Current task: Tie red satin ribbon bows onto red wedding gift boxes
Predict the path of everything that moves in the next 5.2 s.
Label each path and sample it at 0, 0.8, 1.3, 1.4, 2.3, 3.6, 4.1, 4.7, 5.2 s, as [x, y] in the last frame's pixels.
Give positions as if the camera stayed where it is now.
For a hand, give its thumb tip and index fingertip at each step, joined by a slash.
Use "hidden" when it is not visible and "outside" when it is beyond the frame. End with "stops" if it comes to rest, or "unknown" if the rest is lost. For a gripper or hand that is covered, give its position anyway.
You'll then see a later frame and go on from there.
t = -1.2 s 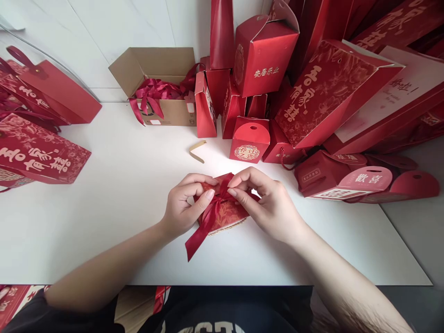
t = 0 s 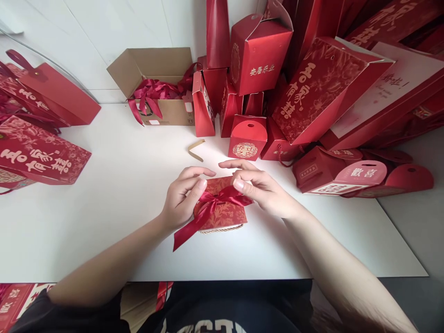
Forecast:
small red floral gift box with gold cord: [221, 205] [214, 200] [214, 199] [213, 199] [214, 200] [208, 205] [208, 206] [212, 203] [212, 204]
red satin ribbon bow: [217, 198] [212, 194] [213, 192] [213, 192] [213, 193] [206, 195] [205, 198] [207, 197] [209, 197]
left hand: [204, 181]/[212, 195] [198, 175]/[197, 197] [192, 172]/[191, 197] [194, 174]/[198, 196] [203, 191]/[189, 194] [200, 182]/[190, 192] [203, 183]/[192, 195] [204, 181]/[195, 197] [203, 175]/[209, 182]
right hand: [233, 183]/[242, 200] [232, 188]/[248, 202] [241, 179]/[237, 183] [251, 171]/[241, 174] [244, 207]/[262, 218] [250, 218]/[260, 222] [216, 207]/[224, 201] [227, 203]/[217, 205] [232, 209]/[229, 215]

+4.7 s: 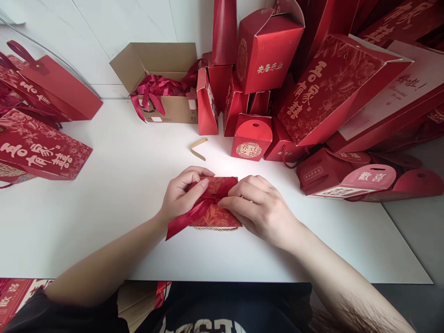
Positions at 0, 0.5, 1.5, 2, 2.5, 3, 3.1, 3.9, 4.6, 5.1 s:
small red floral gift box with gold cord: [215, 203] [215, 204] [214, 203] [215, 207] [219, 207] [221, 198] [221, 198] [225, 198] [224, 203] [222, 202]
red satin ribbon bow: [210, 197] [213, 197] [212, 196] [215, 200] [219, 201] [221, 190] [221, 189] [226, 191] [227, 192] [224, 191]
left hand: [207, 180]/[198, 197] [206, 175]/[212, 182] [201, 200]/[201, 190] [187, 190]/[178, 211] [201, 205]/[185, 230] [201, 199]/[203, 213] [202, 202]/[201, 217] [201, 209]/[183, 219] [215, 196]/[215, 195] [209, 182]/[199, 198]
right hand: [231, 204]/[220, 205] [236, 211]/[233, 216] [241, 187]/[237, 175] [238, 199]/[236, 206] [238, 197]/[241, 210] [241, 192]/[249, 206] [242, 190]/[252, 205] [246, 176]/[253, 195] [248, 182]/[256, 197] [246, 181]/[254, 196]

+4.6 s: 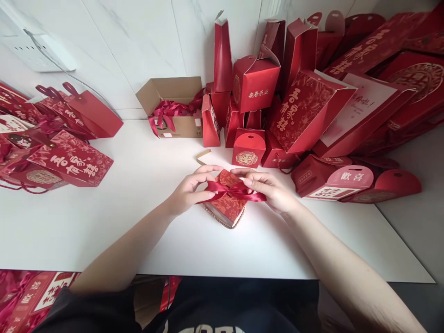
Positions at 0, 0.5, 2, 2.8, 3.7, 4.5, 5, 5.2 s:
small red floral gift box with gold cord: [225, 199] [223, 199] [226, 196] [210, 195] [211, 190] stops
red satin ribbon bow: [228, 190] [225, 189] [233, 187] [210, 187] stops
left hand: [217, 193]/[218, 193] [213, 182]/[204, 196] [232, 189]/[227, 189] [212, 184]/[208, 181] [201, 166]/[202, 185] [209, 185]/[200, 186] [209, 181]/[204, 182] [210, 182]/[204, 180]
right hand: [244, 181]/[252, 194] [243, 180]/[251, 194] [246, 162]/[242, 182] [238, 201]/[228, 202] [193, 230]/[187, 219] [236, 195]/[231, 175] [227, 216]/[218, 219] [220, 222]/[215, 223]

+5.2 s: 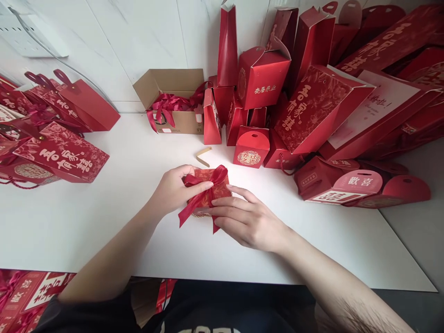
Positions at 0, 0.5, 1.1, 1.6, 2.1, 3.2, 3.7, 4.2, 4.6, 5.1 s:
small red floral gift box with gold cord: [210, 192] [216, 200] [216, 200] [218, 200] [180, 149] [215, 167] [205, 197] [117, 142] [112, 141] [81, 133]
red satin ribbon bow: [208, 186] [217, 192] [217, 191] [220, 188] [184, 149] [227, 144] [227, 167] [118, 123] [105, 128] [72, 124]
left hand: [211, 182]/[204, 180] [216, 206]/[204, 194] [213, 203]/[208, 189] [206, 219]/[218, 179] [183, 167]/[164, 143] [198, 173]/[209, 168] unknown
right hand: [221, 226]/[215, 227] [240, 192]/[234, 189] [228, 199]/[226, 168] [270, 183]/[250, 177] [265, 169]/[254, 170] [243, 182]/[232, 162] [242, 186]/[231, 168] [238, 191]/[228, 176] [234, 195]/[225, 191] [235, 187]/[231, 188]

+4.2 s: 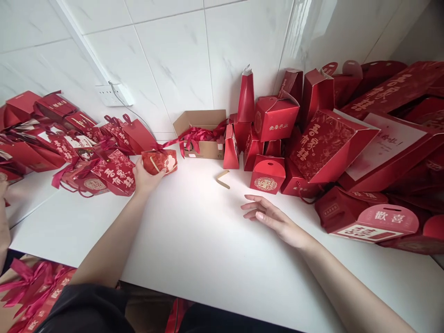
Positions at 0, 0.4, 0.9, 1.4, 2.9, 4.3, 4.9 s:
small red floral gift box with gold cord: [160, 163] [156, 162] [137, 157] [132, 154] stops
red satin ribbon bow: [160, 148] [151, 152] [131, 149] hidden hidden hidden hidden
small red box with gold emblem and rounded flaps: [268, 175] [268, 175] [268, 175] [268, 175] [268, 175] [260, 194] [257, 190]
bent tan paper strip: [221, 179] [221, 179] [221, 179] [221, 179] [239, 160] hidden hidden
left hand: [166, 170]/[140, 155] [177, 179]/[169, 173] [162, 161]/[166, 156] [179, 159]/[176, 155] [227, 166]/[223, 164] [237, 186]/[242, 183] [244, 206]/[241, 179]
right hand: [257, 212]/[247, 197] [253, 216]/[244, 212] [254, 209]/[250, 209] [252, 209]/[248, 210] [263, 199]/[256, 197] [278, 193]/[277, 182] [284, 186]/[285, 176]

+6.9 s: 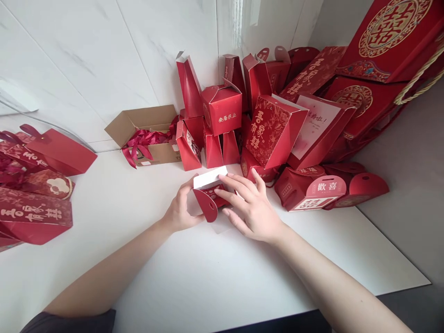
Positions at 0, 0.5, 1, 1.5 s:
left hand: [210, 213]/[196, 182] [216, 213]/[208, 184] [216, 220]/[192, 192] [218, 225]/[194, 189]
right hand: [226, 212]/[216, 193] [224, 213]/[217, 200] [227, 207]/[224, 201] [238, 195]/[230, 172]

